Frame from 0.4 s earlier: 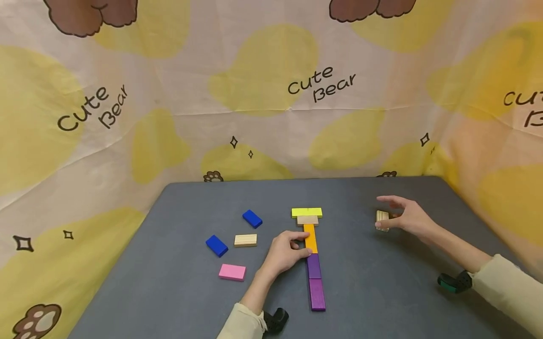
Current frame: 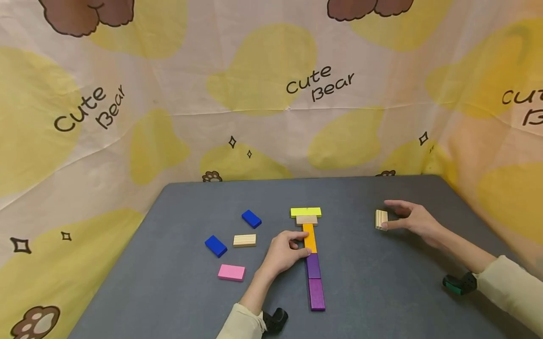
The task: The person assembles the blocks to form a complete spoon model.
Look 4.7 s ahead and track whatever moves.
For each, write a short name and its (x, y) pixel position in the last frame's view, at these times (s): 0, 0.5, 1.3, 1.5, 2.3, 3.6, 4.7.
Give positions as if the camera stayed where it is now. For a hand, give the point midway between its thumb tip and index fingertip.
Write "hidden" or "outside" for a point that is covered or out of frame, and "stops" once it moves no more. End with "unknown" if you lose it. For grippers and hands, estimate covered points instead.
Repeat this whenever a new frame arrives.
striped natural wood block: (382, 219) (382, 219) (382, 220) (382, 220) (380, 221) (326, 192) (317, 200)
right hand: (381, 214) (380, 221) (380, 221) (380, 221) (379, 220) (324, 193) (315, 201)

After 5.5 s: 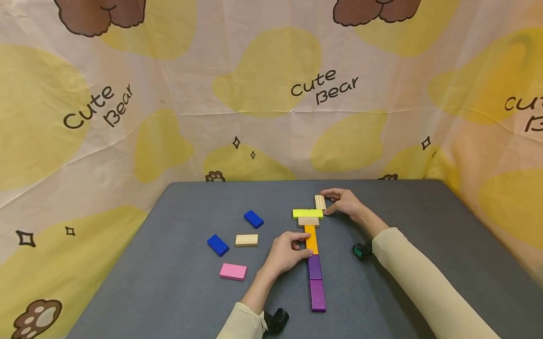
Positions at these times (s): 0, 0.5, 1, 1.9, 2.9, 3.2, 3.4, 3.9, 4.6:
right hand: (318, 203) (318, 203) (318, 204) (329, 210) (321, 266) (312, 277) stops

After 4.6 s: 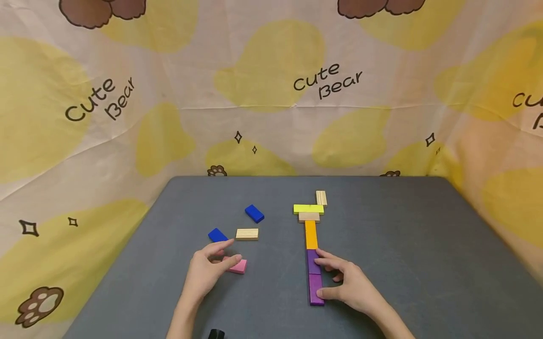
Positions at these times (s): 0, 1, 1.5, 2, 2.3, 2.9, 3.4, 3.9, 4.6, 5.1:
pink block: (236, 266) (237, 264) (233, 261) (234, 260) (234, 258) (256, 239) (280, 197) (291, 194) (293, 196) (295, 197)
left hand: (234, 247) (235, 259) (231, 258) (229, 259) (229, 259) (250, 239) (274, 200) (285, 193) stops

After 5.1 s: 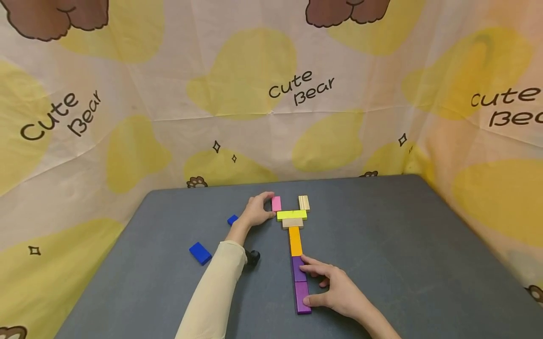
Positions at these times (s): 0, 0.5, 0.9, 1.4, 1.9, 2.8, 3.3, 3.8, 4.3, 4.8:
left hand: (270, 203) (270, 203) (269, 204) (262, 205) (221, 237) (217, 249) stops

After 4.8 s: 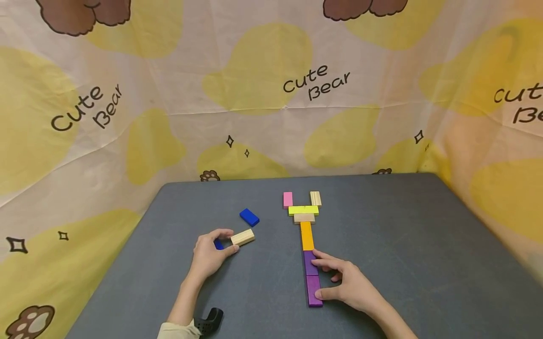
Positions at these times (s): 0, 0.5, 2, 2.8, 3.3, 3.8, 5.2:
striped natural wood block: (243, 237) (242, 236) (301, 200) stops
left hand: (231, 241) (230, 239) (291, 199) (291, 200) (291, 201) (282, 202) (206, 238)

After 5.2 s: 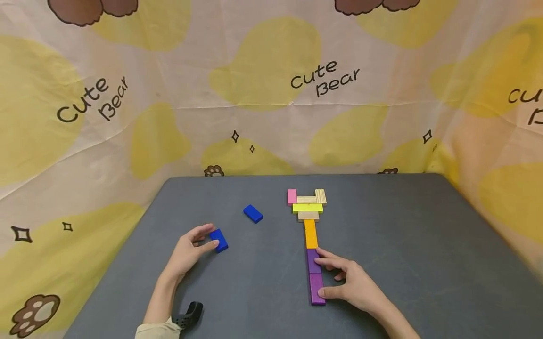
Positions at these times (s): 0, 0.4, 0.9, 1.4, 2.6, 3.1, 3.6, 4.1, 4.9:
blue block: (218, 240) (218, 240) (219, 245) (220, 246) (221, 244) (223, 244) (256, 223) (290, 191) (303, 191)
left hand: (211, 234) (209, 234) (204, 237) (213, 242) (213, 244) (215, 245) (246, 224) (282, 194) (294, 190)

